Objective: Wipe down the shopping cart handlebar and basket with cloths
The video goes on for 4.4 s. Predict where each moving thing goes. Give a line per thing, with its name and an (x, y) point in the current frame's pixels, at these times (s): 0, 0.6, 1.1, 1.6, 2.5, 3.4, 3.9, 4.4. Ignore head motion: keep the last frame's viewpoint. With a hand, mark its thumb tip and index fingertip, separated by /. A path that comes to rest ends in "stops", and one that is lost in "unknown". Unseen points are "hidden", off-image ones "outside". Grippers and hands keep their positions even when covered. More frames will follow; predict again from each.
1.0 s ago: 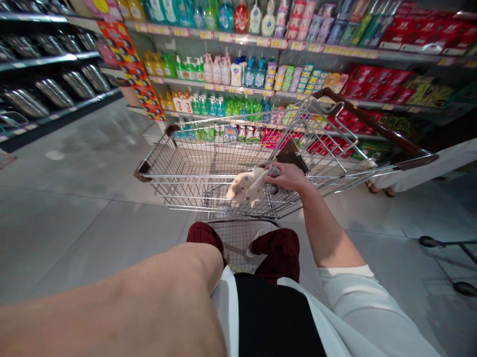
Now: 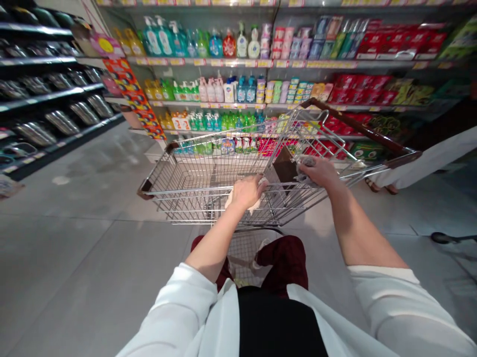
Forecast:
cream patterned cloth: (252, 200) (250, 200) (159, 199) (214, 192) (251, 197) (252, 196) (221, 205) (148, 208)
left hand: (269, 184)/(263, 179) (259, 193)/(260, 184) (160, 187)/(159, 192) (226, 188)/(220, 186) (263, 195)/(262, 185) (252, 204)/(252, 201) (215, 208)/(216, 205) (148, 208)/(147, 206)

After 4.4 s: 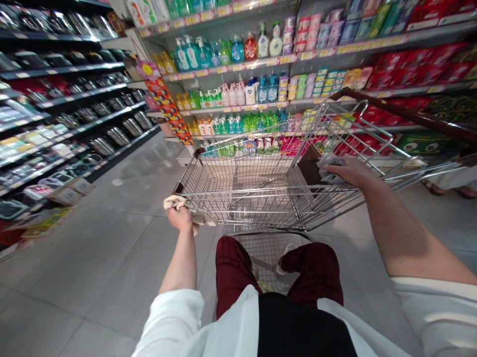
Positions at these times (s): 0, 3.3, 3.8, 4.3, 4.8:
cream patterned cloth: (181, 207) hidden (288, 203) stops
gray cloth: (330, 168) (334, 168) (314, 185) (307, 192) (280, 224)
right hand: (324, 167)/(328, 166) (326, 162)/(326, 155) (308, 193)/(307, 182) (301, 205)/(297, 202) (286, 232)/(282, 226)

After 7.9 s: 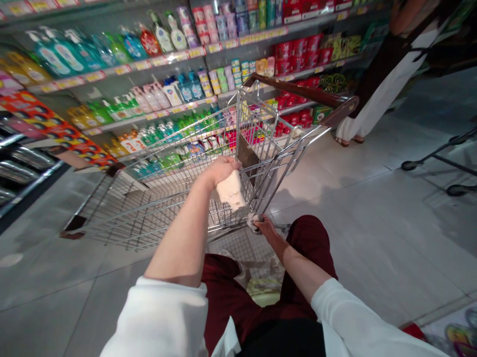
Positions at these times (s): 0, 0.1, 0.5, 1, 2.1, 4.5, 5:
gray cloth: (253, 222) (257, 216) (265, 189) (273, 186) (277, 193) hidden hidden
right hand: (255, 216)/(257, 215) (257, 214)/(259, 211) (260, 197)/(265, 184) (267, 187)/(273, 178) (275, 190)/(281, 184) unknown

